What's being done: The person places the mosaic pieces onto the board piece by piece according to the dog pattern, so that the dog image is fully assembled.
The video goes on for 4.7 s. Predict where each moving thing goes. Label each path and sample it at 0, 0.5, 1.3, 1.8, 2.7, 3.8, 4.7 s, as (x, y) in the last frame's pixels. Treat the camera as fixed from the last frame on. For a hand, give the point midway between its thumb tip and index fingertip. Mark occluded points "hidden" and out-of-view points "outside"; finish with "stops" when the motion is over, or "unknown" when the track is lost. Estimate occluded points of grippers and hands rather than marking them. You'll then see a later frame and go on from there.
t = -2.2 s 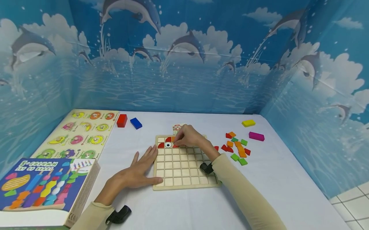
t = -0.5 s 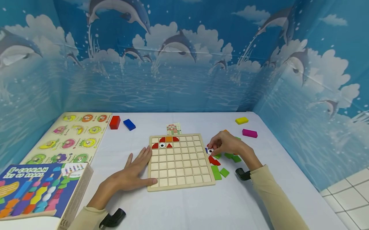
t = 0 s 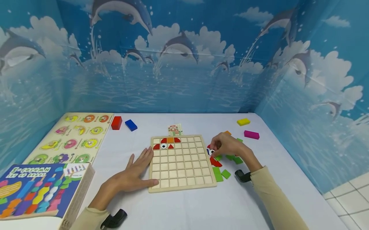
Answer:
white round eye piece: (212, 152) (208, 148) (182, 143) (179, 144) stops
red quarter-circle piece: (209, 146) (209, 146) (209, 146) (209, 146) (209, 146) (209, 147) (196, 144)
right hand: (218, 154) (213, 149) (187, 141) (183, 141) (185, 142) (216, 147) (204, 142)

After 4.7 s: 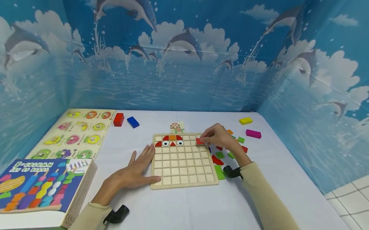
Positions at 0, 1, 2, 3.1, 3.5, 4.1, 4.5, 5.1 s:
red quarter-circle piece: (199, 141) (187, 143) stops
green square piece: (220, 155) hidden (220, 154) (220, 154) (196, 148) (162, 150) (160, 150) (158, 151)
right hand: (206, 140) (193, 142) (225, 154) (226, 154) (203, 146) (167, 147) (165, 148) (164, 152)

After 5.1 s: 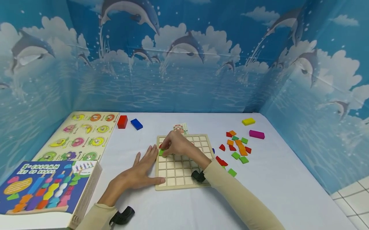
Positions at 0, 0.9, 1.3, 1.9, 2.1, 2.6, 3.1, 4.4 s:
red quarter-circle piece: (222, 148) (222, 148) (222, 148) (222, 148) (222, 147) (223, 147) (220, 146) (171, 152)
right hand: (167, 153) (178, 145) (210, 144) (227, 147) (228, 147) (228, 147) (223, 147) (177, 149)

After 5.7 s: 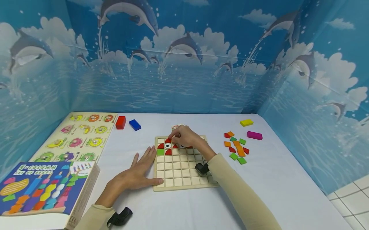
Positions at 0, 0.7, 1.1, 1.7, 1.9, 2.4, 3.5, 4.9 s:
red quarter-circle piece: (232, 150) (232, 150) (232, 150) (232, 150) (232, 150) (232, 147) (192, 152) (183, 151)
right hand: (176, 140) (171, 141) (196, 140) (231, 148) (234, 148) (236, 149) (198, 150) (192, 144)

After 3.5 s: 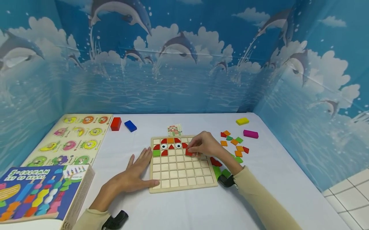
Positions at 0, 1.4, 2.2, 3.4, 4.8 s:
red quarter-circle piece: (189, 152) (179, 151) stops
green square piece: (233, 157) (233, 157) (233, 157) (228, 153) (187, 150)
right hand: (194, 150) (188, 144) (223, 146) (231, 155) (192, 147)

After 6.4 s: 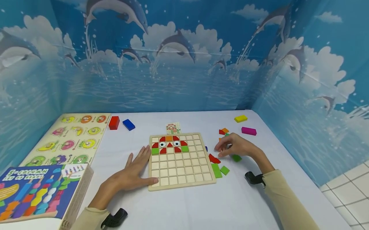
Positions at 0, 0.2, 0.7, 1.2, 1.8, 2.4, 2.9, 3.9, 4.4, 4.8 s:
red quarter-circle piece: (217, 160) (217, 160) (214, 159) (214, 157) (211, 157) (212, 156) (211, 152) (156, 158) stops
right hand: (223, 153) (222, 158) (221, 159) (222, 158) (219, 158) (219, 158) (217, 155) (161, 157) (163, 158) (165, 156)

